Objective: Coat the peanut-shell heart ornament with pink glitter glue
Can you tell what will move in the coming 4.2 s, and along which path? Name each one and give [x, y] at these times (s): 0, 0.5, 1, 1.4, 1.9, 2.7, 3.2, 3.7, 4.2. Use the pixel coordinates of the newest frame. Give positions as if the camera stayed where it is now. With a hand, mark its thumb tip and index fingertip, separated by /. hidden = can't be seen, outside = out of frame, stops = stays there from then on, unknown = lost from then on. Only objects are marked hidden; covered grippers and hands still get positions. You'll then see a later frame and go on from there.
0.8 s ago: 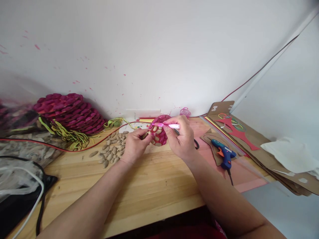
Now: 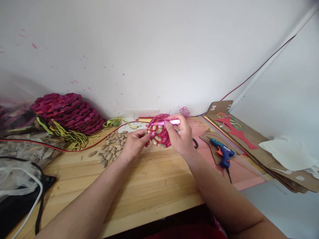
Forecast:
left hand: [157, 133]/[152, 140] [158, 135]/[156, 137] [157, 135]/[155, 136] stops

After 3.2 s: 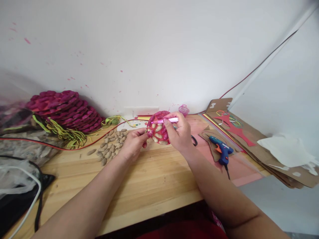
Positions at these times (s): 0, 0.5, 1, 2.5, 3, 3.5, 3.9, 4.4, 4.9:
pink and white glue brush: [164, 121] [163, 121] [162, 123] [159, 127] [158, 129] [158, 127] [159, 125] stops
right hand: [165, 119]/[165, 119] [163, 120]/[164, 121] [162, 122]/[162, 123] [157, 126]/[158, 127] [154, 129]/[156, 129] [156, 127]/[157, 128] [158, 125]/[158, 126] stops

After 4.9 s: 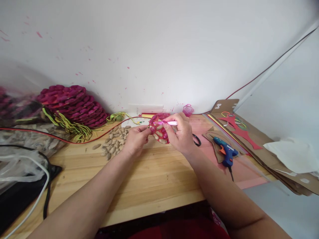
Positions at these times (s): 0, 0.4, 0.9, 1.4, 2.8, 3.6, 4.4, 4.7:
pink and white glue brush: [165, 123] [164, 126] [162, 127] [161, 129] [160, 129] [163, 125] [166, 123] [168, 121]
right hand: [163, 123]/[164, 124] [161, 125]/[162, 126] [160, 127]/[160, 128] [159, 129]/[159, 129] [157, 130]/[158, 130] [162, 125]/[162, 125] [164, 123]/[165, 124] [167, 121]/[167, 121]

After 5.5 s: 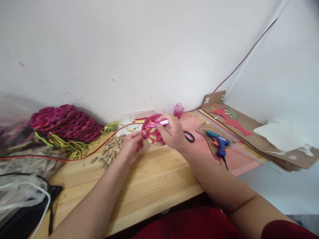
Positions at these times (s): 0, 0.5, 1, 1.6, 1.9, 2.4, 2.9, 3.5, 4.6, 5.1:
pink and white glue brush: [157, 123] [160, 122] [187, 100] [181, 104] [179, 105] [183, 102] [163, 118] [160, 125] [161, 124] [162, 123]
right hand: [157, 123]/[157, 123] [157, 122]/[157, 123] [187, 97]/[186, 98] [178, 107]/[180, 107] [177, 106]/[179, 107] [181, 101]/[182, 102] [164, 114]/[165, 115] [157, 124]/[158, 124] [159, 123]/[161, 124] [160, 121]/[162, 123]

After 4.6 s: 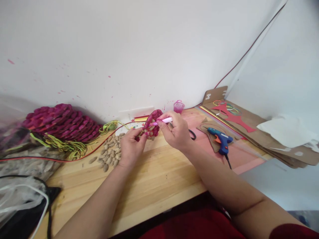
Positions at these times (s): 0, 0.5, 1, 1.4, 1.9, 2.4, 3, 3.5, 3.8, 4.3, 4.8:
pink and white glue brush: [160, 121] [161, 121] [165, 118] [166, 117] [163, 120] [162, 121] [164, 119] [161, 123] [157, 126] [155, 128] [154, 129]
right hand: [159, 121]/[160, 122] [160, 119]/[161, 121] [163, 117]/[164, 118] [164, 116]/[165, 117] [161, 119]/[162, 120] [161, 119]/[162, 120] [162, 117]/[164, 118] [158, 122]/[158, 123] [154, 126]/[156, 128] [151, 129]/[153, 129] [151, 130]/[152, 130]

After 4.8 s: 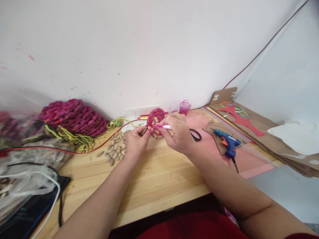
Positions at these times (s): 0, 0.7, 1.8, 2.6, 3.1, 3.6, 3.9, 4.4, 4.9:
pink and white glue brush: [161, 127] [160, 128] [162, 125] [168, 119] [166, 120] [168, 118] stops
right hand: [158, 128]/[160, 128] [158, 128]/[159, 129] [161, 125]/[161, 126] [167, 118]/[168, 119] [165, 119]/[166, 121] [168, 117]/[168, 118] stops

